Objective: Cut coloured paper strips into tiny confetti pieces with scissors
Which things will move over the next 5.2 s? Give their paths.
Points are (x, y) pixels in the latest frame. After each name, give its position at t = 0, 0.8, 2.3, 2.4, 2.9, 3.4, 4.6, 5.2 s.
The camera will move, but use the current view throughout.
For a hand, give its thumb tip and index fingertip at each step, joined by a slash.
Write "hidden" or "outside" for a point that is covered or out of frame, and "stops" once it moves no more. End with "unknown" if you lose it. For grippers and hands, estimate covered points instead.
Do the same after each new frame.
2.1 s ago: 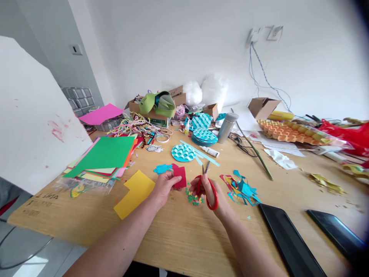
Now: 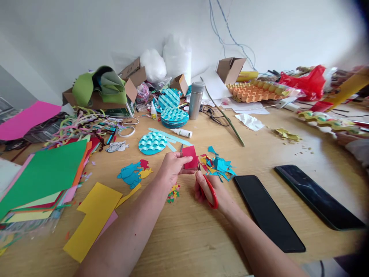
red-handled scissors: (208, 183) (205, 197) (207, 200) (207, 200) (206, 200) (214, 211) (216, 248) (218, 253)
red paper rectangle: (190, 158) (180, 173) (182, 177) (182, 177) (182, 177) (187, 183) (187, 210) (190, 215)
left hand: (195, 158)/(194, 158) (185, 173)/(186, 171) (186, 176)/(188, 175) (186, 176)/(188, 175) (186, 176)/(188, 175) (193, 182)/(195, 181) (193, 210)/(195, 207) (196, 214)/(199, 213)
right hand: (195, 173)/(197, 195) (189, 193)/(202, 215) (190, 197)/(204, 218) (190, 197)/(206, 219) (188, 198)/(204, 217) (194, 203)/(211, 230) (194, 228)/(209, 262) (194, 232)/(210, 270)

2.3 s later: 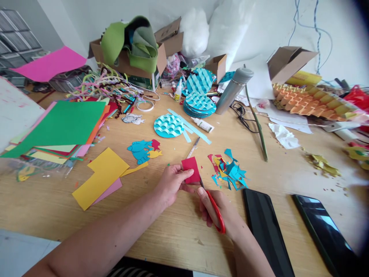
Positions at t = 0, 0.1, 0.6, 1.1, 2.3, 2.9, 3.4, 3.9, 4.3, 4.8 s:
red-handled scissors: (210, 200) (210, 200) (210, 200) (216, 214) (208, 246) (209, 252) (207, 252) (207, 251) (206, 249) (206, 245)
red paper rectangle: (191, 170) (191, 170) (191, 170) (197, 178) (190, 203) (191, 209) stops
left hand: (197, 171)/(198, 170) (198, 171)/(198, 170) (198, 171)/(199, 170) (205, 180)/(205, 179) (197, 207)/(199, 204) (199, 211)/(200, 210) (202, 213)/(199, 212) (202, 214)/(197, 214) (198, 211)/(197, 213) (197, 213)/(195, 216)
right hand: (194, 191)/(202, 214) (195, 191)/(203, 215) (192, 192)/(202, 213) (198, 199)/(206, 228) (191, 221)/(195, 253) (191, 225)/(195, 259) (190, 226)/(193, 263) (190, 226)/(191, 256) (188, 225)/(191, 261) (187, 223)/(192, 256)

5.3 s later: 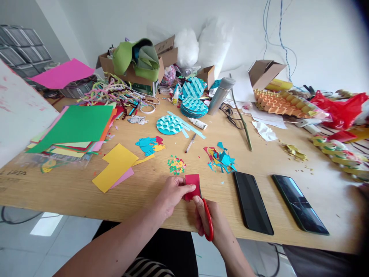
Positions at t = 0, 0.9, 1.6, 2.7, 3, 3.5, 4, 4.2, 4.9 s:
red-handled scissors: (206, 209) (206, 211) (207, 210) (214, 202) (221, 194) (216, 189) (204, 196) (199, 193) (199, 193)
red paper rectangle: (192, 187) (192, 190) (192, 192) (201, 187) (204, 178) (196, 172) (189, 161) stops
left hand: (198, 187)/(197, 188) (198, 186)/(198, 189) (198, 188)/(197, 191) (207, 183)/(207, 185) (211, 175)/(210, 176) (202, 169)/(200, 171) (192, 161)/(191, 164) stops
right hand: (191, 195)/(195, 217) (191, 197)/(195, 220) (192, 196)/(195, 220) (200, 186)/(203, 212) (216, 178)/(212, 199) (199, 177)/(199, 190) (193, 181)/(188, 201) (188, 179)/(186, 200) (186, 180)/(188, 199)

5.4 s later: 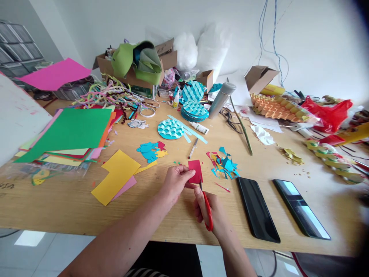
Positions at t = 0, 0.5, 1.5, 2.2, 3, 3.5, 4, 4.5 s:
left hand: (200, 171)/(197, 174) (199, 170)/(197, 174) (199, 172)/(194, 178) stops

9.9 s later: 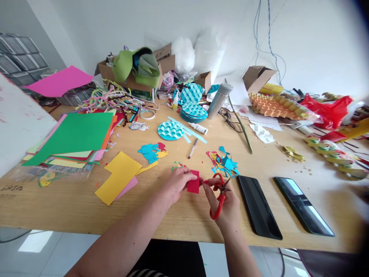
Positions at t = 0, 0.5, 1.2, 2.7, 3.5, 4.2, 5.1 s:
red-handled scissors: (220, 193) (234, 198) (233, 197) (221, 193) (224, 186) (226, 184) (209, 180)
red paper rectangle: (193, 182) (188, 180) (123, 181) (128, 182) stops
red paper strip: (202, 181) (214, 186) (213, 187) (196, 186) (196, 180) (201, 170) (191, 164)
left hand: (199, 178)/(197, 177) (194, 175)/(192, 175) (127, 175)/(128, 173) unknown
right hand: (205, 183)/(208, 182) (222, 185)/(227, 187) (219, 187)/(223, 186) (205, 181)/(207, 181) (207, 177)/(205, 174) (212, 175)/(212, 173) (193, 171)/(196, 175)

